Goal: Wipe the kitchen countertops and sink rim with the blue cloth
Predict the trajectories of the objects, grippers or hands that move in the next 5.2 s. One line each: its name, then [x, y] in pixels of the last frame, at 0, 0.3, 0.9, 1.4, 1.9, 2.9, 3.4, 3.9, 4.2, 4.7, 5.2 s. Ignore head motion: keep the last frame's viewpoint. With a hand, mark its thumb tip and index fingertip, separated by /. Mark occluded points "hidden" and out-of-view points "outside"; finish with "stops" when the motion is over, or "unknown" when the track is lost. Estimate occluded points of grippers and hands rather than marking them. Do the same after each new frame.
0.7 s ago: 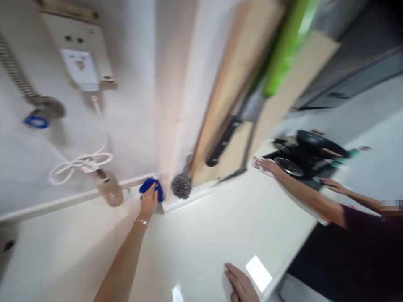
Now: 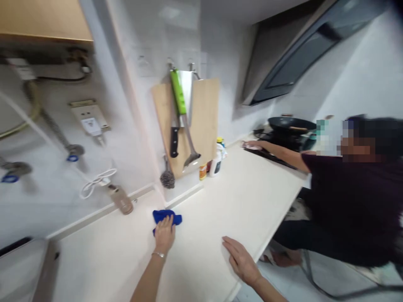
blue cleaning cloth: [166, 221] [204, 241] [207, 197] [181, 211] outside [207, 239] outside outside [149, 274] [207, 233] [215, 233]
left hand: [171, 225]/[172, 216] [213, 253]/[212, 237] [215, 200]/[214, 192] [188, 214]/[187, 206] outside/[117, 300] [219, 239]/[214, 226] outside outside [163, 272]/[152, 263] [218, 242]/[217, 225] [203, 217]/[200, 214]
right hand: [233, 256]/[222, 244] [232, 256]/[223, 245] [237, 254]/[229, 242] [236, 263]/[227, 249] [239, 260]/[228, 248] [239, 256]/[232, 242] unknown

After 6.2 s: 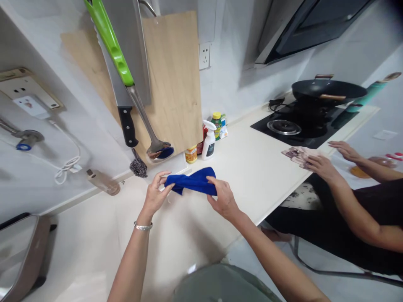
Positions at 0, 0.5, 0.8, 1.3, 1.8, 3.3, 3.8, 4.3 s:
blue cleaning cloth: [191, 181] [187, 214] [188, 214] [184, 217] [185, 214] [141, 208] [140, 192] [143, 213]
left hand: [173, 187]/[170, 177] [173, 244]/[178, 235] [173, 248]/[177, 241] [158, 229]/[160, 225] [197, 213]/[193, 201] [141, 198]/[137, 191] [141, 183]/[141, 175] [144, 202]/[140, 193]
right hand: [211, 196]/[207, 181] [210, 227]/[200, 217] [211, 226]/[205, 225] [205, 210]/[202, 206] [221, 222]/[215, 208] [222, 228]/[223, 214] unknown

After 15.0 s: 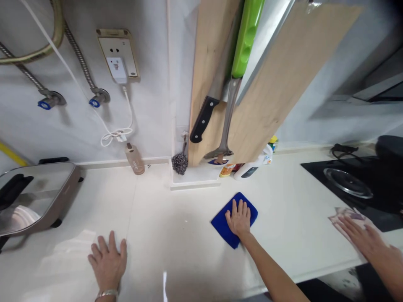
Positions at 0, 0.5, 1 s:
blue cleaning cloth: [234, 220] [228, 197] [189, 227]
right hand: [229, 211]/[235, 200] [222, 191]/[227, 183] [183, 223]/[187, 207]

